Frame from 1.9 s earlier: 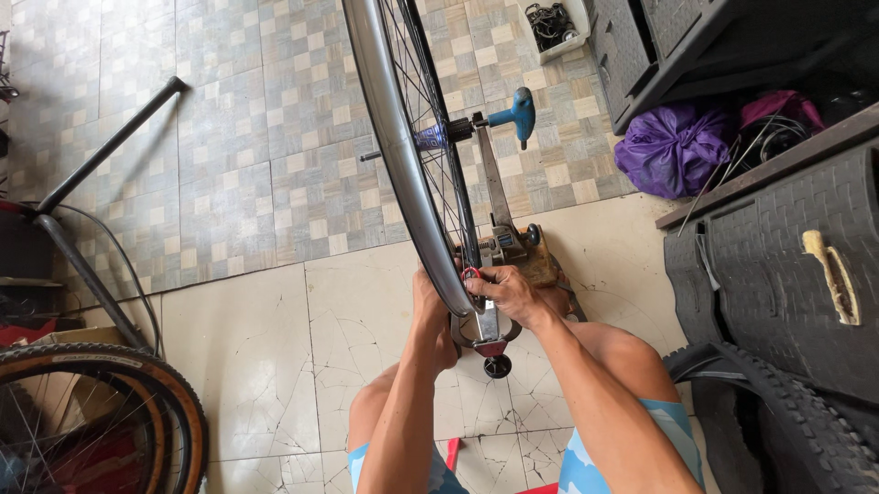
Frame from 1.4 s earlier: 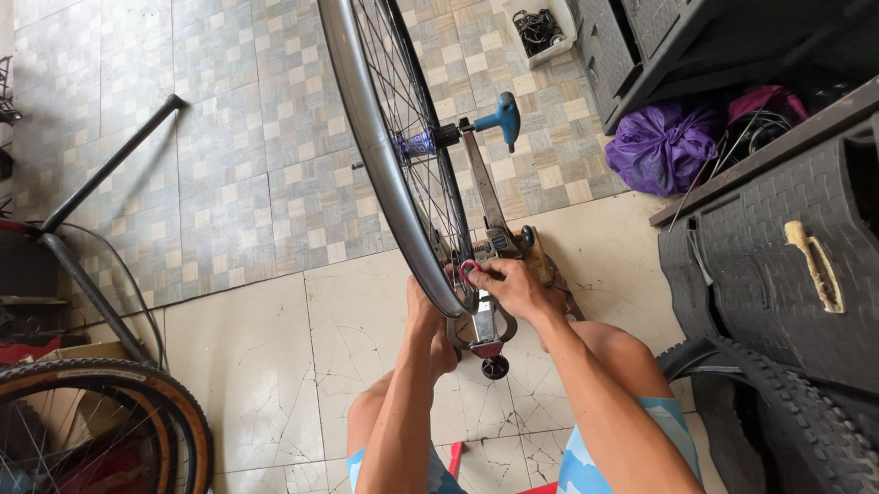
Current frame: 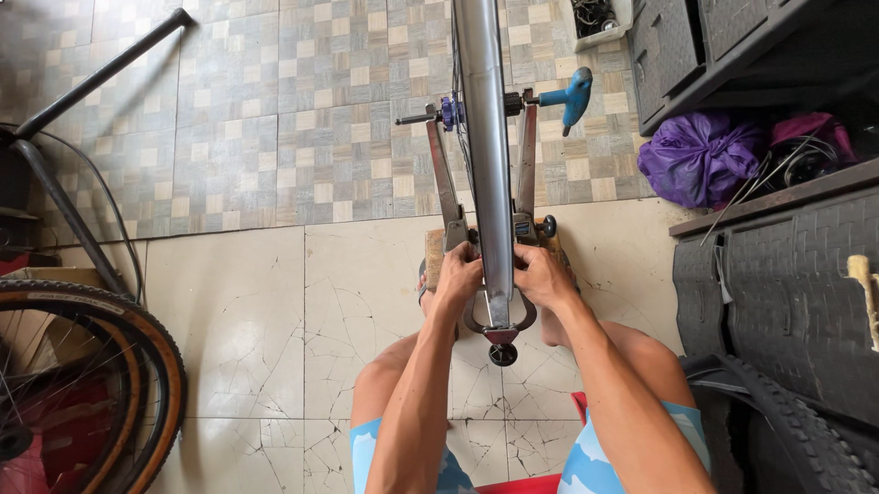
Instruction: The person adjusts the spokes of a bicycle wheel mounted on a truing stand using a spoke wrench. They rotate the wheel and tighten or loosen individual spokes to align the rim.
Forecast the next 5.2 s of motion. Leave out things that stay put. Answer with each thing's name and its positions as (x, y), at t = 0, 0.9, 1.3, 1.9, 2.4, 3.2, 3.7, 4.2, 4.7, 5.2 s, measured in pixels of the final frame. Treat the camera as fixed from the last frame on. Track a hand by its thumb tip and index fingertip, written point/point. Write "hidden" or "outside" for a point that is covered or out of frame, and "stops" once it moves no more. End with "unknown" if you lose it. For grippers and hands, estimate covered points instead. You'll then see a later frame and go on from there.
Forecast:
silver-rimmed bicycle wheel with purple hub: (483, 117) (464, 109) (458, 110) (464, 114) (468, 116) (463, 111) (465, 111) (486, 134) (493, 149) (488, 142)
red spoke wrench: hidden (506, 249) (502, 252) (498, 254) (504, 257) (514, 258) (503, 253) (528, 251) (544, 283) (545, 291)
left hand: (490, 258)/(476, 266) (480, 241)/(479, 252) (477, 242)/(479, 245) (504, 259)/(489, 263) (496, 253)/(487, 262) (504, 255)/(495, 255) (483, 241)/(482, 242) (478, 239)/(482, 234) (481, 250)/(485, 221) (473, 269)/(493, 248)
right hand: (498, 265)/(495, 257) (507, 254)/(512, 255) (500, 261)/(507, 263) (505, 269)/(503, 264) (504, 266)/(504, 262) (511, 266)/(499, 254) (503, 260)/(504, 255) (534, 260)/(538, 253) (550, 292)/(558, 284) (552, 302)/(561, 291)

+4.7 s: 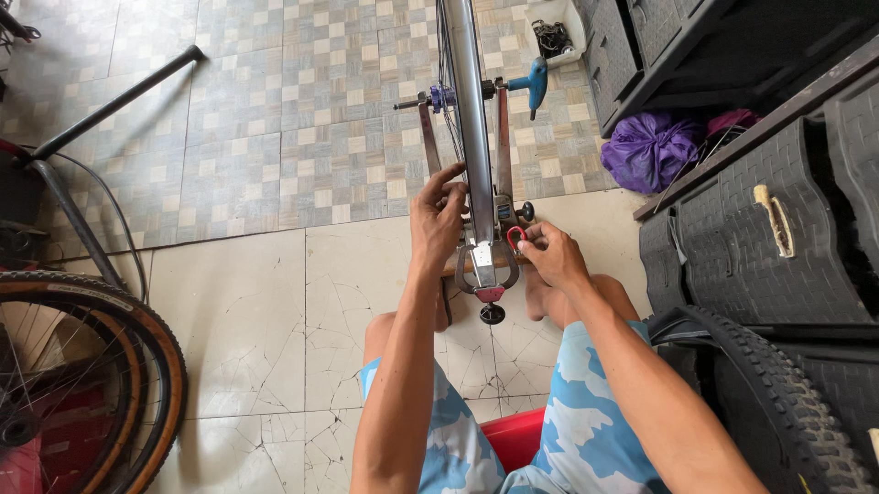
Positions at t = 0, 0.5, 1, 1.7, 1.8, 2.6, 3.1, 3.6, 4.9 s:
silver-rimmed bicycle wheel with purple hub: (467, 103) (463, 103) (459, 103) (463, 101) (463, 102) (462, 103) (461, 102) (464, 104) (441, 106)
red spoke wrench: (516, 237) (518, 246) (516, 247) (515, 249) (515, 249) (514, 250) (513, 249) (513, 248) (488, 221)
left hand: (461, 186)/(463, 165) (455, 210)/(471, 194) (459, 237)/(470, 224) (453, 190)/(471, 174) (456, 201)/(472, 187) (459, 219)/(471, 209) (448, 182)/(463, 167) (454, 195)/(469, 185) (482, 213)/(481, 219)
right hand: (522, 243)/(528, 239) (524, 253)/(531, 246) (522, 253)/(529, 246) (521, 256)/(526, 250) (520, 256)/(527, 249) (519, 256)/(526, 251) (520, 255)/(524, 251) (518, 255)/(525, 250) (486, 229)/(493, 232)

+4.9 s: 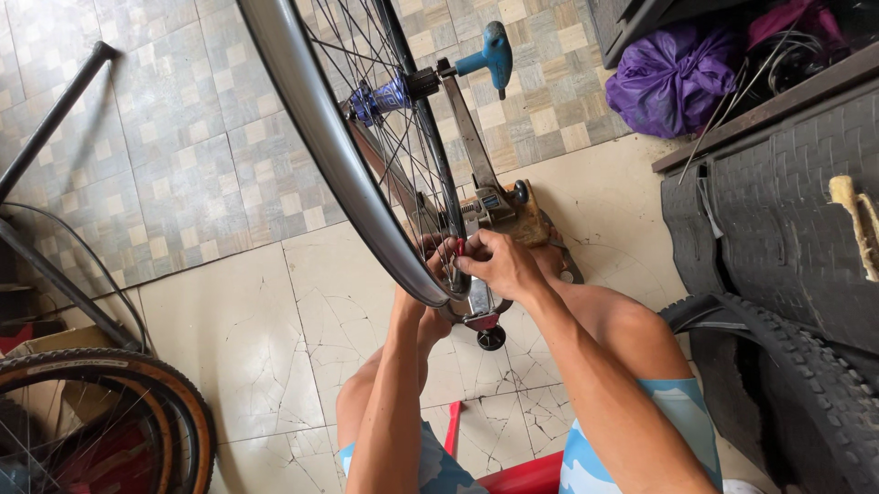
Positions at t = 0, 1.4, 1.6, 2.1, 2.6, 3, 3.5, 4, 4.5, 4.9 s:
silver-rimmed bicycle wheel with purple hub: (368, 107) (370, 110) (369, 109) (367, 106) (372, 111) (371, 111) (393, 110) (419, 106) (428, 109) (394, 113)
left hand: (450, 239)/(452, 239) (460, 242)/(440, 258) (429, 239)/(435, 249) (440, 247)/(436, 245) (445, 257)/(447, 252) (452, 251)/(437, 261) (451, 252)/(445, 256) (451, 260)/(442, 242) stops
right hand: (457, 262)/(467, 259) (464, 262)/(463, 255) (461, 254)/(463, 249) (457, 254)/(464, 254) (450, 272)/(455, 258) (458, 266)/(456, 256) (464, 259)/(459, 255) (460, 251)/(461, 230) (465, 255)/(461, 245) (470, 256)/(475, 251)

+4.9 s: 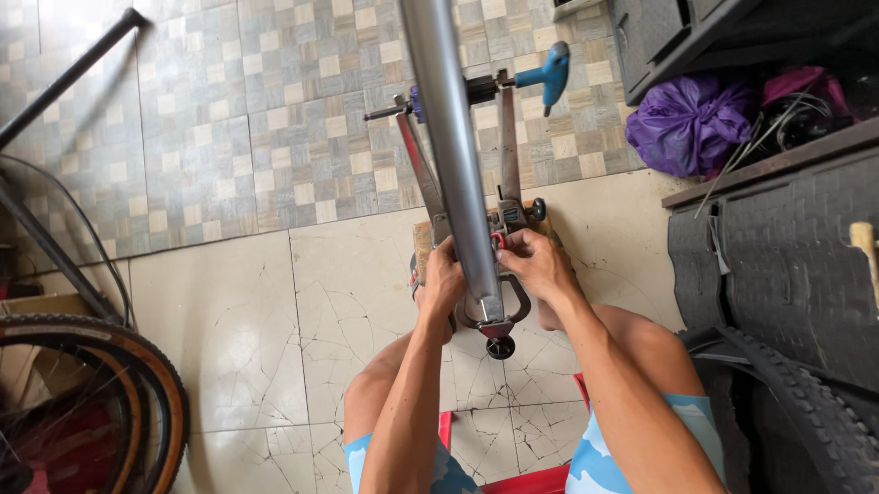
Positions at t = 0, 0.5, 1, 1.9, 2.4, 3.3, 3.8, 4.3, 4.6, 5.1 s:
silver-rimmed bicycle wheel with purple hub: (445, 107) (424, 102) (426, 102) (423, 103) (432, 104) (429, 100) (450, 107) (485, 106) (483, 108) (438, 102)
left hand: (479, 249)/(475, 241) (479, 243)/(472, 239) (467, 232)/(471, 247) (465, 248)/(463, 253) (482, 222)/(486, 236) (487, 238)/(472, 223) (488, 249)/(480, 232) (497, 247)/(471, 224) (492, 247)/(474, 222) (492, 243)/(477, 233)
right hand: (499, 254)/(503, 250) (485, 265)/(492, 260) (477, 265)/(496, 257) (483, 257)/(469, 265) (496, 241)/(485, 236) (504, 249)/(510, 250) (504, 250)/(512, 249) (501, 249)/(505, 238) (501, 252)/(504, 243) (510, 243)/(517, 249)

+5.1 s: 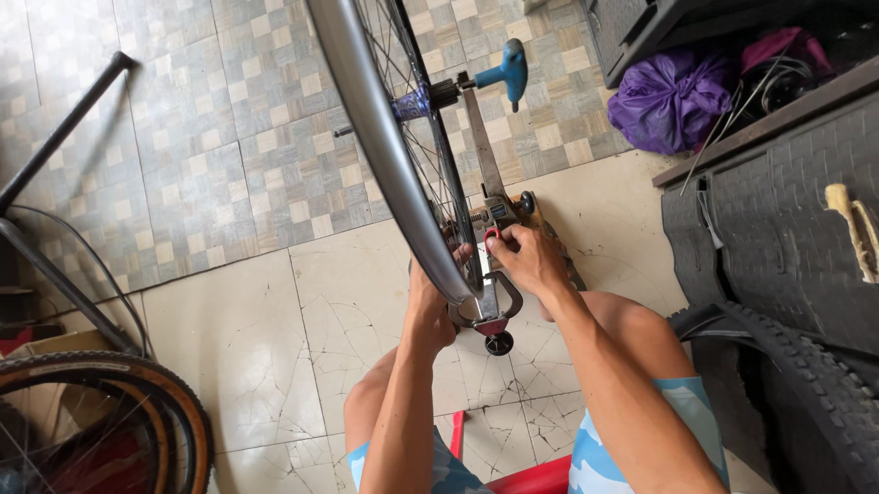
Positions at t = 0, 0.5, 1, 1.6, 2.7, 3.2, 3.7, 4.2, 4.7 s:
silver-rimmed bicycle wheel with purple hub: (401, 110) (391, 108) (393, 113) (399, 110) (403, 112) (399, 111) (398, 112) (426, 111) (457, 103)
red spoke wrench: (492, 237) (482, 243) (474, 247) (467, 251) (482, 252) (481, 233) (490, 230) (494, 232) (478, 236)
left hand: (469, 242)/(456, 233) (469, 242)/(454, 234) (443, 245)/(450, 243) (464, 250)/(474, 250) (475, 247)/(459, 247) (436, 235)/(445, 228) (462, 224)/(468, 230) (475, 236)/(475, 226) (482, 243)/(471, 224)
right hand: (489, 240)/(499, 245) (478, 249)/(487, 251) (467, 258)/(477, 254) (470, 264)/(479, 248) (480, 261)/(477, 253) (480, 242)/(485, 237) (492, 237)/(498, 231) (492, 244)/(497, 237) (483, 245)/(489, 236)

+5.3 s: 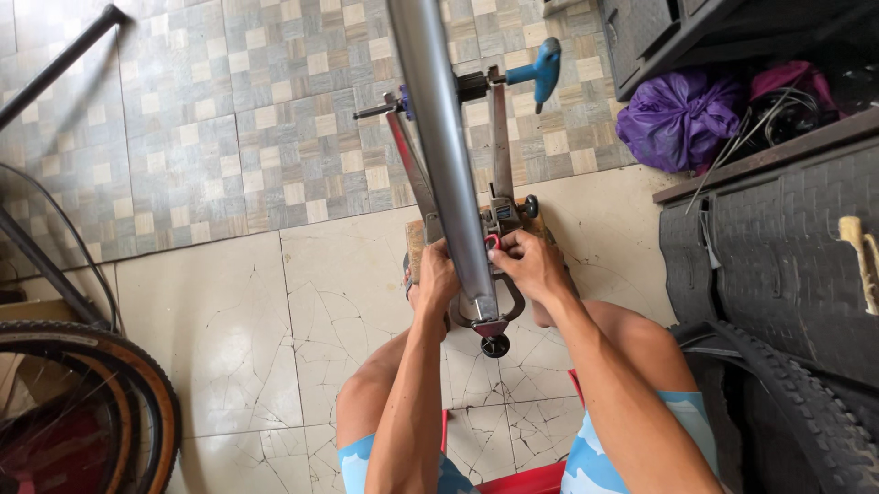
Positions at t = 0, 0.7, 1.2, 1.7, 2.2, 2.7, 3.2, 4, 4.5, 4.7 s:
silver-rimmed bicycle wheel with purple hub: (435, 107) (407, 101) (415, 98) (456, 94) (455, 89) (444, 161) (454, 137) stops
red spoke wrench: (493, 244) (478, 245) (475, 248) hidden hidden hidden (528, 260) (521, 273) stops
left hand: (474, 247)/(471, 246) (471, 241)/(474, 246) (472, 243)/(474, 242) (466, 249)/(465, 244) (452, 255)/(451, 252) (467, 272)/(455, 242) (475, 294)/(472, 278) (478, 301)/(469, 283) (484, 297)/(466, 272) (483, 298)/(472, 284)
right hand: (491, 252)/(497, 250) (479, 261)/(488, 256) (478, 260)/(483, 249) (482, 260)/(484, 241) (478, 261)/(490, 251) (501, 226)/(511, 222) (530, 271)/(538, 267) (525, 284)/(533, 275) stops

